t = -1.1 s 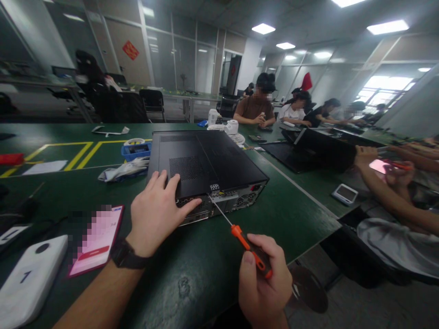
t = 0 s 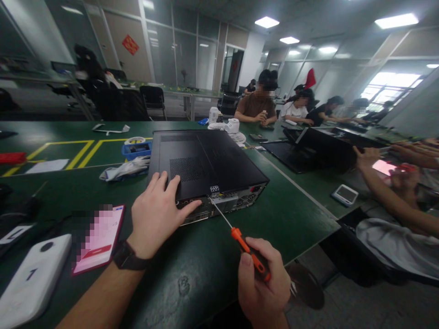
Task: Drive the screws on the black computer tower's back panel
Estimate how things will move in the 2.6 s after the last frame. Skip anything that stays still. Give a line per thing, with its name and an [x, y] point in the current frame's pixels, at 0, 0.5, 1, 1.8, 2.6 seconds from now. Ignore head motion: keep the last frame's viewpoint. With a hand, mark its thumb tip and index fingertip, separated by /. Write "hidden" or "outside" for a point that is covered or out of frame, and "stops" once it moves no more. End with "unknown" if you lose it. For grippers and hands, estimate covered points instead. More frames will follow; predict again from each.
orange and black screwdriver: [237, 234] [235, 235] [235, 234] [234, 235] [268, 224]
right hand: [246, 252]/[245, 241] [246, 255]/[246, 246] [247, 254]/[247, 243] [245, 249]/[245, 242] [264, 246]/[272, 234]

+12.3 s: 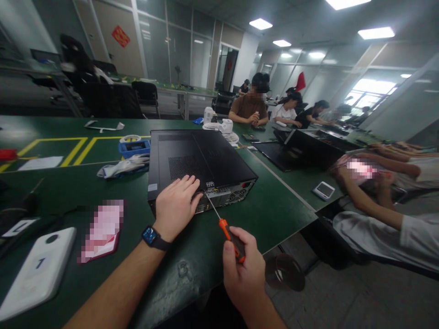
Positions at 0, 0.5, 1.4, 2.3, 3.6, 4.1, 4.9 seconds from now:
right hand: [230, 241]/[230, 229] [232, 241]/[234, 228] [232, 239]/[234, 228] [237, 235]/[235, 229] [234, 238]/[231, 227] stops

